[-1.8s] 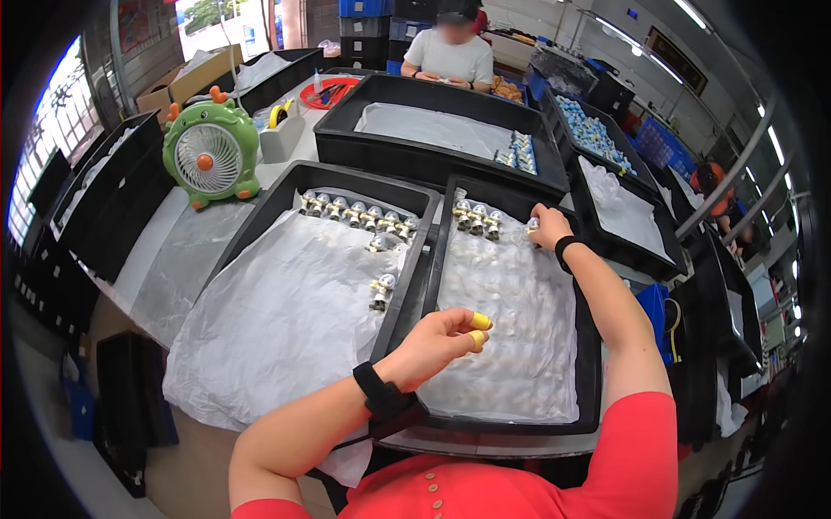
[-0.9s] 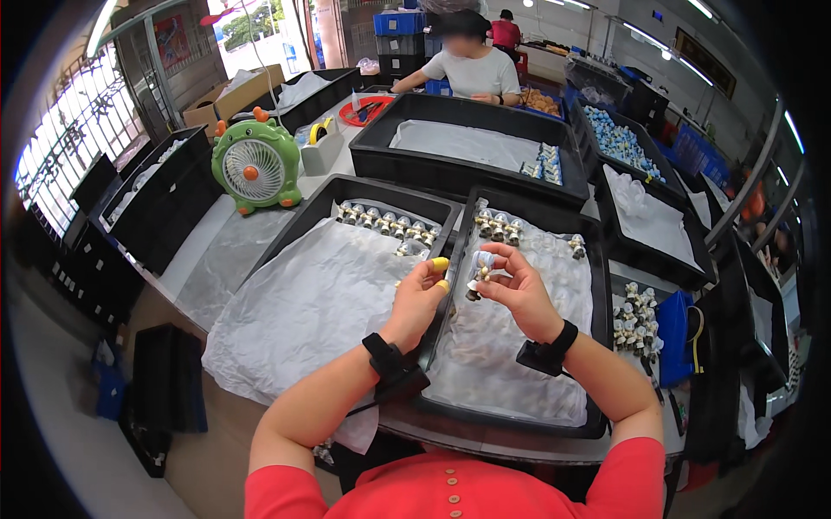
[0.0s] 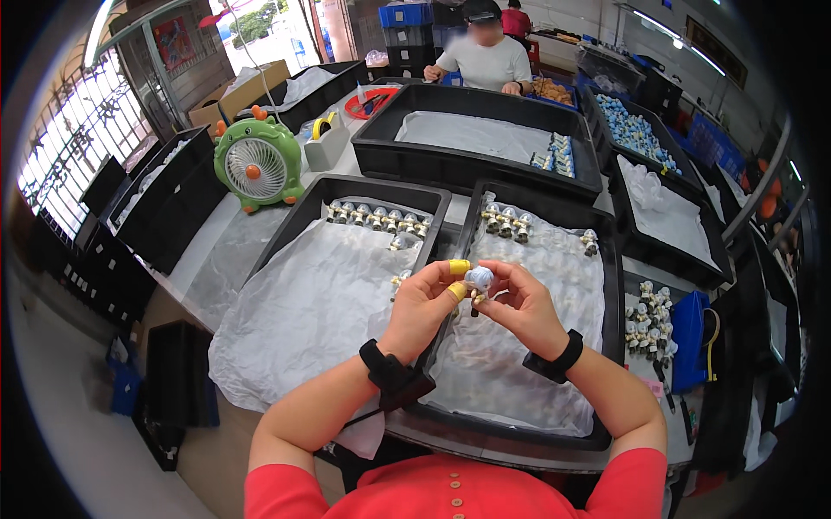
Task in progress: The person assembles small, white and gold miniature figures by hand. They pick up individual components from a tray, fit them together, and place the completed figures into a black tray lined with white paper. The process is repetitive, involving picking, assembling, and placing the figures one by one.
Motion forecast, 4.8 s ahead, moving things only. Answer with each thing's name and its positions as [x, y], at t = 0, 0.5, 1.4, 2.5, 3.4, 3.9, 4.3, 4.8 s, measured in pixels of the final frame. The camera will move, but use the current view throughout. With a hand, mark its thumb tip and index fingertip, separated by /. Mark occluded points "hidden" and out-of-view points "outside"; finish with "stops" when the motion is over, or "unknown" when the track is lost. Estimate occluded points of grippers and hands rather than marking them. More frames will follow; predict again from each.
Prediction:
white and gold miniature figure: [478, 287] [479, 292] [483, 291] [481, 284] [481, 289] [479, 285] [475, 279] [480, 270]
right hand: [481, 305]/[481, 264] [490, 295]/[485, 267] [496, 283]/[486, 270] [482, 313]/[501, 258] [478, 327]/[489, 261] [480, 321]/[488, 260] [485, 313]/[496, 263] [492, 300]/[499, 265]

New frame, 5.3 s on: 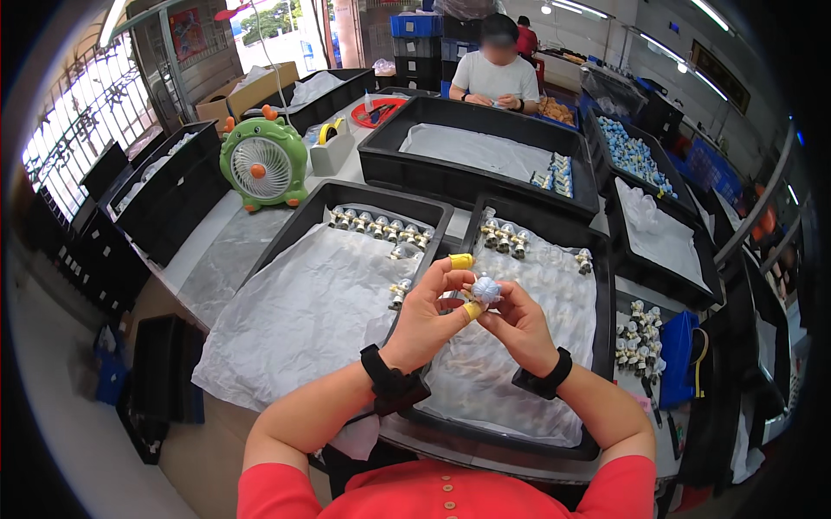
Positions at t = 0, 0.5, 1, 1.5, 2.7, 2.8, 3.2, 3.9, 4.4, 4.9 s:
white and gold miniature figure: [484, 292] [392, 183] [387, 256] [384, 247] [387, 284] stops
white and gold miniature figure: [583, 261] [583, 261] [583, 261] [583, 261] [583, 261] [583, 261] [583, 261] [583, 261] [576, 251] [568, 242]
left hand: [475, 308]/[471, 264] [391, 184]/[392, 170] [393, 262]/[392, 244] [388, 259]/[384, 229] [388, 285]/[377, 279] [387, 283]/[374, 278] [383, 284]/[377, 279] [384, 284]/[384, 276] [389, 272]/[390, 259] [442, 315]/[450, 302]
right hand: [481, 317]/[482, 288] [496, 302]/[501, 263] [495, 301]/[497, 268] [494, 302]/[492, 277] [496, 301]/[491, 285] [494, 302]/[490, 287] [492, 305]/[488, 291] [487, 312]/[483, 302] [582, 260]/[585, 247] [565, 249]/[571, 230]

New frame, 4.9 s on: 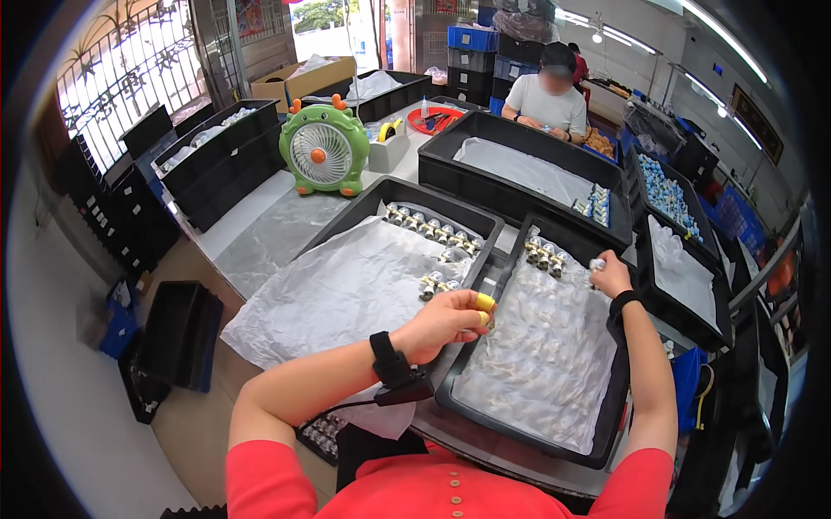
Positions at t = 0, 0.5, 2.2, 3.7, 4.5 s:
white and gold miniature figure: [597, 267] [522, 302] [518, 299] [511, 303] [509, 301]
left hand: [486, 316]/[492, 306] [510, 314]/[516, 291] [501, 316]/[498, 303] [508, 321]/[502, 303] [506, 321]/[499, 301]
right hand: [593, 275]/[599, 257] [510, 320]/[520, 292] [514, 321]/[510, 289] [521, 316]/[516, 311] [531, 308]/[519, 313]

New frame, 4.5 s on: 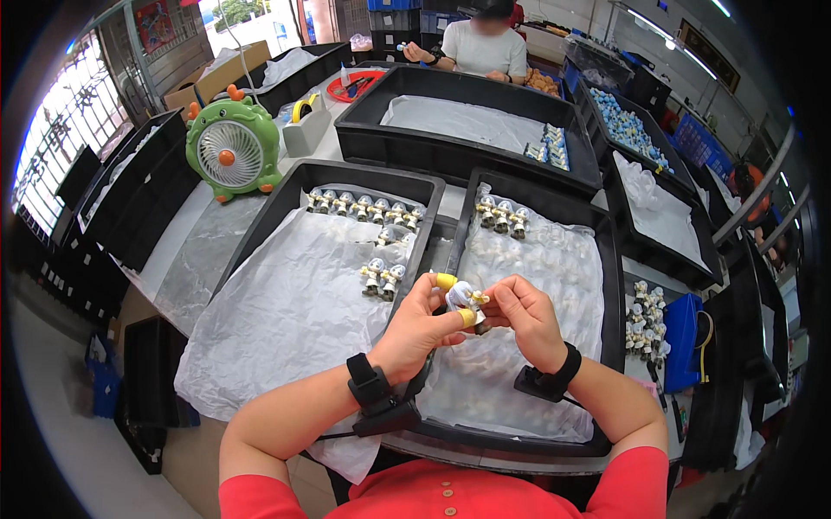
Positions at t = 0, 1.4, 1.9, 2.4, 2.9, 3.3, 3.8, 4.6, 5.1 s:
white and gold miniature figure: [467, 304] [490, 302] [491, 313] [480, 301] [482, 299] [479, 295] [390, 230] [359, 265] [358, 267]
left hand: [471, 312]/[459, 286] [477, 314]/[476, 282] [469, 301]/[476, 266] [456, 289]/[463, 242] [460, 291]/[471, 251] [468, 298]/[477, 254] [411, 228]/[409, 217] [359, 269]/[353, 251] [360, 266]/[356, 247]
right hand: [500, 289]/[486, 297] [489, 310]/[498, 292] [477, 324]/[486, 289] [476, 338]/[495, 313] [475, 336]/[510, 304] [477, 335]/[505, 299] [473, 320]/[478, 299] [480, 316]/[479, 306] [486, 289]/[483, 286]

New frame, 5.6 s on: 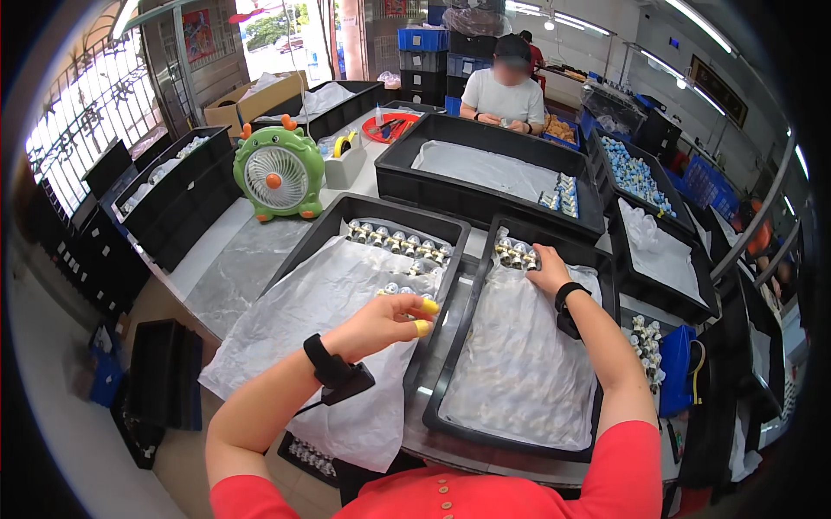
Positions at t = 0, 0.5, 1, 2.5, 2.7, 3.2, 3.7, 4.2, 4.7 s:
white and gold miniature figure: [534, 258] [541, 257] [498, 299] [495, 308] [496, 310] [495, 310] [498, 309] [499, 305] [506, 304]
left hand: [428, 327]/[436, 312] [490, 334]/[496, 320] [493, 309]/[488, 268] [490, 320]/[491, 284] [490, 321]/[493, 285] unknown
right hand: [530, 273]/[534, 244] [549, 264]/[550, 250] [506, 319]/[504, 291] [496, 331]/[491, 315] [495, 331]/[492, 315] [496, 333]/[492, 318] [495, 332]/[494, 317] [497, 329]/[494, 315] [503, 323]/[512, 310]

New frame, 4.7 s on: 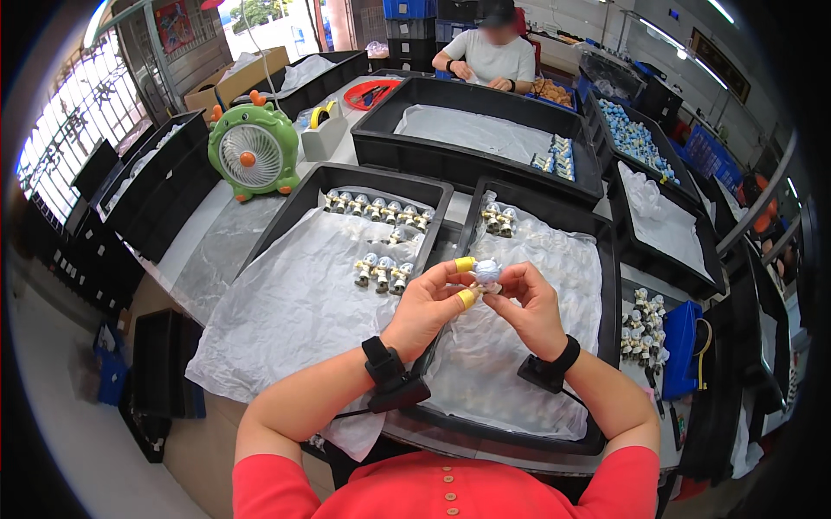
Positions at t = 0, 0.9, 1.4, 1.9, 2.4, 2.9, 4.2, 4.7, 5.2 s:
white and gold miniature figure: [487, 278] [469, 286] [472, 290] [475, 289] [485, 290] [486, 293] hidden [343, 257] [350, 265]
left hand: [474, 295]/[473, 264] [453, 270]/[481, 261] [458, 275]/[483, 264] [469, 294]/[470, 261] [476, 310]/[481, 266] [486, 317]/[490, 269] [304, 251]/[302, 246] [349, 254]/[340, 242] [353, 259]/[351, 252]
right hand: [489, 298]/[499, 283] [479, 321]/[502, 260] [479, 324]/[490, 263] [483, 320]/[487, 270] [490, 304]/[496, 275] [496, 308]/[506, 297] [504, 299]/[503, 287] unknown

